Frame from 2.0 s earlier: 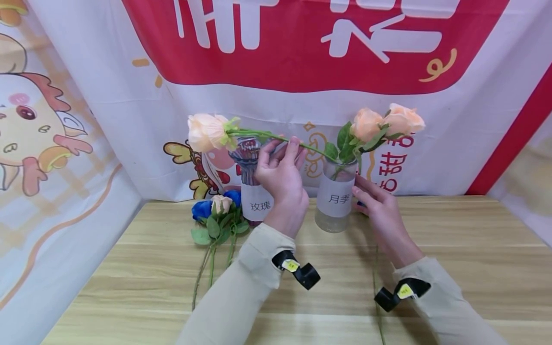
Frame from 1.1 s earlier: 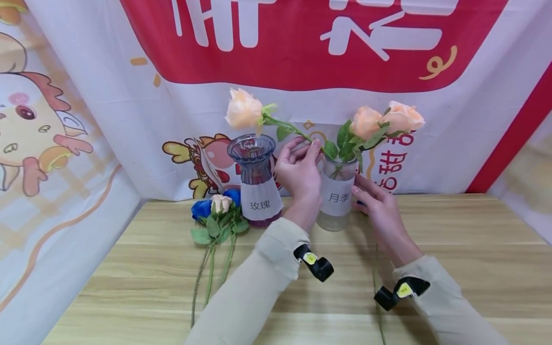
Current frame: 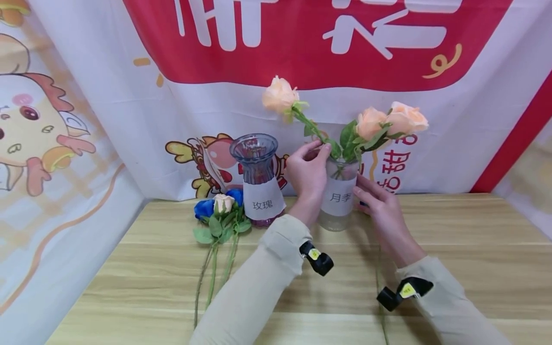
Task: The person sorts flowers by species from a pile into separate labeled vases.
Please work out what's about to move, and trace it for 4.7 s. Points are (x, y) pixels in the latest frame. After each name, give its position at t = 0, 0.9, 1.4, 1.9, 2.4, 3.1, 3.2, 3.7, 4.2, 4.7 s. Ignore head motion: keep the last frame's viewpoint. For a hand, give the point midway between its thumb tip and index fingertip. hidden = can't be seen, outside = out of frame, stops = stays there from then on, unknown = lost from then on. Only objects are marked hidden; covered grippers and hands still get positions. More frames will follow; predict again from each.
large peach rose: (283, 99) (299, 111) stops
small pale pink rose: (223, 204) (223, 204) (223, 204) (223, 204) (223, 204) (223, 204) (223, 204) (223, 204) (223, 196) (202, 172)
left hand: (322, 142) (319, 150) (297, 162) (261, 183) (220, 201) (200, 231) (202, 235) (205, 245) (205, 242) (204, 220)

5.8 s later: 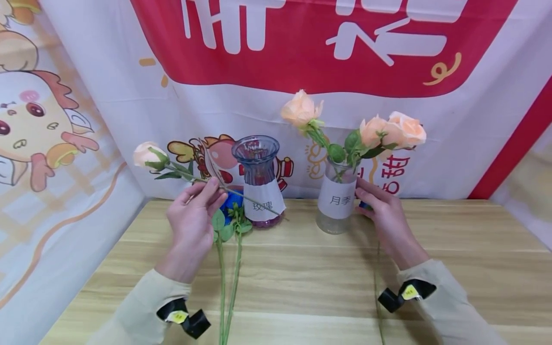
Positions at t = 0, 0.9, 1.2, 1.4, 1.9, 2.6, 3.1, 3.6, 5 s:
small pale pink rose: (150, 156) (178, 144) (183, 141) (187, 140) (208, 130) (240, 126) (269, 111) (294, 101) (329, 110)
left hand: (209, 180) (246, 146) (252, 143) (256, 143) (273, 142) (304, 146) (320, 147) (326, 146) (328, 154)

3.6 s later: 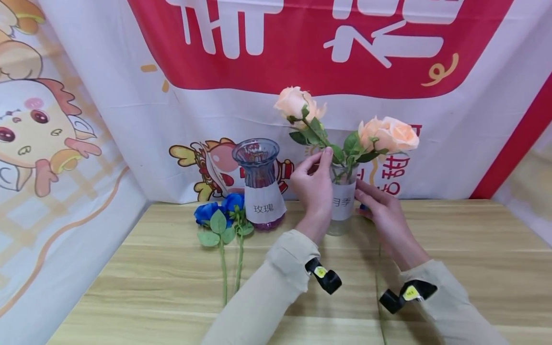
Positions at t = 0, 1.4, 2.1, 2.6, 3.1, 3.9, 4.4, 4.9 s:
small pale pink rose: (292, 103) (328, 112) (347, 118) stops
blue rose: (363, 208) (363, 208) (363, 208) (363, 208) (363, 208) (363, 208) (371, 205) (394, 190)
left hand: (325, 148) (327, 156) (239, 138) (238, 147) stops

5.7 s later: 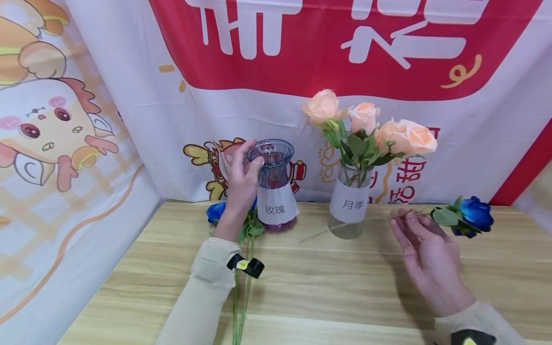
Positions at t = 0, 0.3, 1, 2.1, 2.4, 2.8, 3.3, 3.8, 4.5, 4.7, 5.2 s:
blue rose: (473, 215) (480, 222) (491, 225) (495, 204) (508, 195) (499, 192) (452, 171) (415, 165) (364, 184) (359, 181) (352, 152)
right hand: (407, 211) (406, 209) (409, 203) (410, 170) (411, 164) (400, 161) (370, 155) (341, 153) (304, 164) (301, 161) (298, 148)

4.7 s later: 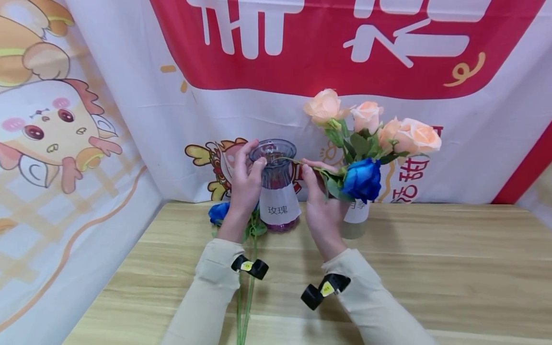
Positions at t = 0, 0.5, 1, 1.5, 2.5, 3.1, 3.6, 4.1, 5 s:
blue rose: (362, 180) (355, 151) (329, 121) (315, 125) stops
blue rose: (218, 215) (218, 215) (218, 215) (218, 215) (218, 215) (218, 215) (218, 215) (223, 214) (205, 189)
left hand: (257, 149) (257, 148) (257, 148) (257, 149) (248, 146) (222, 204) (236, 239) (236, 252) (221, 219)
right hand: (304, 161) (301, 147) (291, 144) (295, 154) (285, 186) stops

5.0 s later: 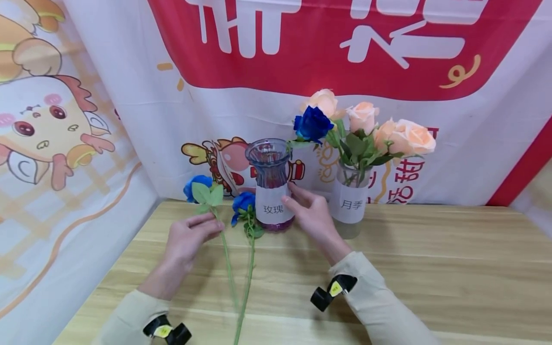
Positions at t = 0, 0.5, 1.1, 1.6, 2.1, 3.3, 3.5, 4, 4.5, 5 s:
blue rose: (199, 189) (175, 163) (143, 142) (140, 136) (130, 131) (160, 110) (164, 108) (187, 109) (213, 118) (216, 115)
left hand: (216, 219) (203, 186) (192, 160) (191, 139) (193, 133) (225, 137) (228, 138) (236, 141) (241, 148) (233, 163)

